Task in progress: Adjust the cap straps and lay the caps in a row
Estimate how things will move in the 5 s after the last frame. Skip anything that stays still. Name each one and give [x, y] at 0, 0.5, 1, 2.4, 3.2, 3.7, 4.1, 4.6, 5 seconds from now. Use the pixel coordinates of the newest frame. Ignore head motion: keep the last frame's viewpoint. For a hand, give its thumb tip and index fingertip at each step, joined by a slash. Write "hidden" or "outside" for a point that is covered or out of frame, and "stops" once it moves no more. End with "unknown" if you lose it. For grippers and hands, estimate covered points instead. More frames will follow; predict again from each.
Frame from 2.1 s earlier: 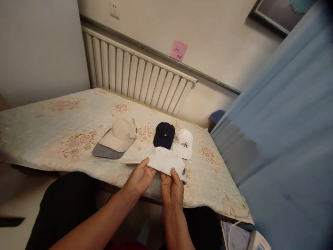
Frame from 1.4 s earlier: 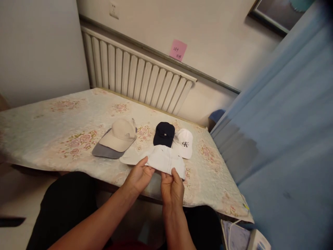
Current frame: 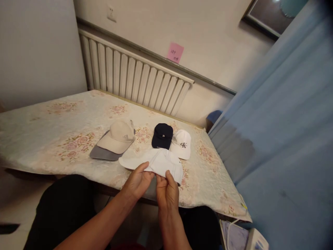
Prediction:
white cap with navy polo logo: [159, 162] [157, 161] [157, 155] [144, 150] stops
left hand: [151, 162]/[153, 153] [151, 163]/[152, 152] [151, 157]/[153, 146] [134, 151]/[142, 142] [134, 153]/[142, 143] [134, 153]/[141, 143] [134, 152]/[142, 143] [134, 152]/[141, 143] [132, 153]/[140, 143]
right hand: [167, 169]/[175, 161] [166, 169]/[173, 160] [164, 163]/[172, 156] [149, 157]/[158, 153] [149, 158]/[158, 154] [149, 157]/[158, 153] [150, 158]/[158, 154] [150, 157]/[157, 153] [154, 158]/[160, 154]

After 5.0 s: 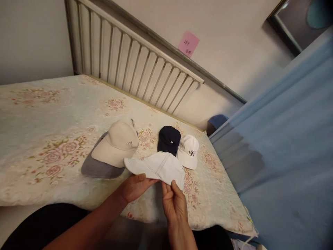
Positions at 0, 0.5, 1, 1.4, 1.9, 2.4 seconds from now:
right hand: [173, 179]/[177, 170] [172, 180]/[177, 170] [171, 180]/[174, 172] [169, 180]/[173, 172] [163, 180]/[166, 173] [160, 177]/[163, 171]

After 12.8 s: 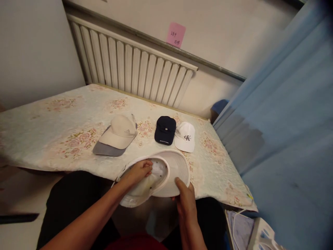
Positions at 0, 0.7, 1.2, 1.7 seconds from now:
white cap with navy polo logo: [154, 177] [154, 175] [160, 164] [160, 156]
left hand: [152, 166]/[153, 166] [151, 160]/[152, 163] [156, 166]/[159, 167] [162, 174]/[171, 165]
right hand: [177, 177]/[176, 174] [177, 177]/[176, 174] [181, 169]/[180, 170] [180, 160]/[178, 164]

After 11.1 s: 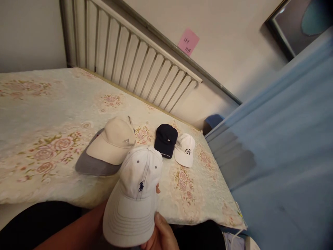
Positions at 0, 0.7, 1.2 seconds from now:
white cap with navy polo logo: [136, 193] [140, 189] [160, 177]
right hand: [157, 213]/[143, 213] [161, 217]/[148, 202] [173, 204]/[168, 188]

